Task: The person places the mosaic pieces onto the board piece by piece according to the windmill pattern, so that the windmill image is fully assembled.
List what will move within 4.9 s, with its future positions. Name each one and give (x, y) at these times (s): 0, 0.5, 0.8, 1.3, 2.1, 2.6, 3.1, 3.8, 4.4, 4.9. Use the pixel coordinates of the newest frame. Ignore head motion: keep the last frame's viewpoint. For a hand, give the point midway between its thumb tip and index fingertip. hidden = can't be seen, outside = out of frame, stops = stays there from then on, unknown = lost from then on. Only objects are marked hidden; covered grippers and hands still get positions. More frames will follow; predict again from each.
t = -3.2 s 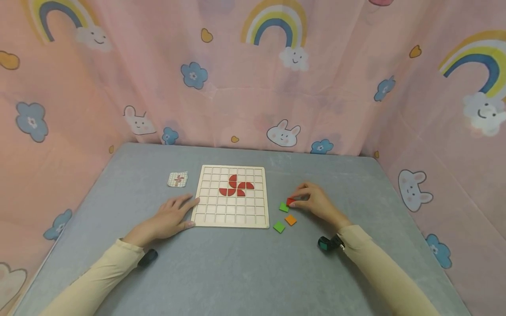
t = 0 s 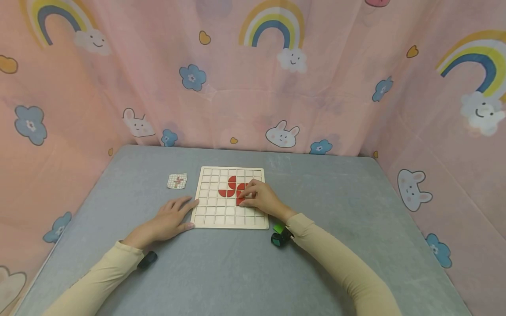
green square tile: (283, 208) (283, 208) (283, 208) (283, 208) (283, 208) (283, 208) (284, 208) (284, 207) (279, 203) (269, 202)
right hand: (246, 201) (246, 201) (247, 200) (265, 193) (293, 208) (293, 208) (294, 209) (294, 208) (288, 203) (278, 202)

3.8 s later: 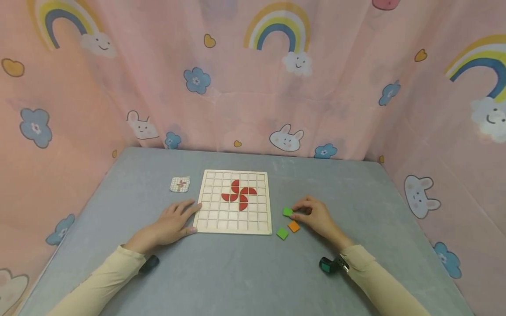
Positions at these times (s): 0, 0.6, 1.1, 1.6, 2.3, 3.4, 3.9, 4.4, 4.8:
green square tile: (288, 212) (282, 207) (272, 206) (260, 206) (245, 202) (234, 205) stops
right hand: (298, 213) (292, 208) (281, 206) (269, 205) (254, 202) (244, 206) stops

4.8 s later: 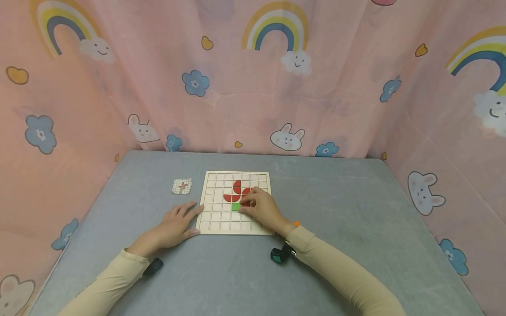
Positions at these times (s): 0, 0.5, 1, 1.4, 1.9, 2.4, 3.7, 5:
orange square tile: (296, 224) (296, 224) (296, 224) (296, 224) (296, 224) (297, 226) (297, 222) (266, 213)
right hand: (246, 206) (246, 206) (253, 203) (275, 204) (300, 215) (303, 223) (304, 222) (274, 213)

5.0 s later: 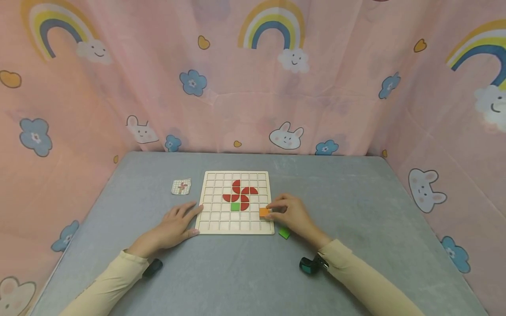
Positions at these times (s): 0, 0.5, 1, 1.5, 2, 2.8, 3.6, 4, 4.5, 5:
orange square tile: (264, 212) (254, 211) (243, 214) (236, 215) stops
right hand: (273, 212) (263, 211) (252, 213) (246, 214) (245, 214) (244, 215) (245, 214) (257, 208) (281, 211) (291, 226)

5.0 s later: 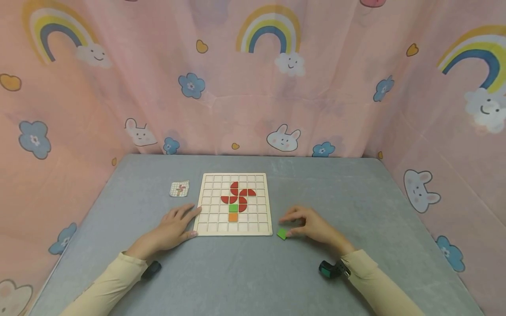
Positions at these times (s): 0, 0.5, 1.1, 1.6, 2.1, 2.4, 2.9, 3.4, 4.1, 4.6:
green square tile: (282, 233) (283, 234) (283, 234) (283, 234) (282, 233) (282, 234) (282, 232) (277, 228) (260, 226) (245, 225)
right hand: (289, 227) (290, 232) (290, 232) (290, 233) (291, 233) (291, 233) (290, 231) (285, 226) (269, 224) (253, 224)

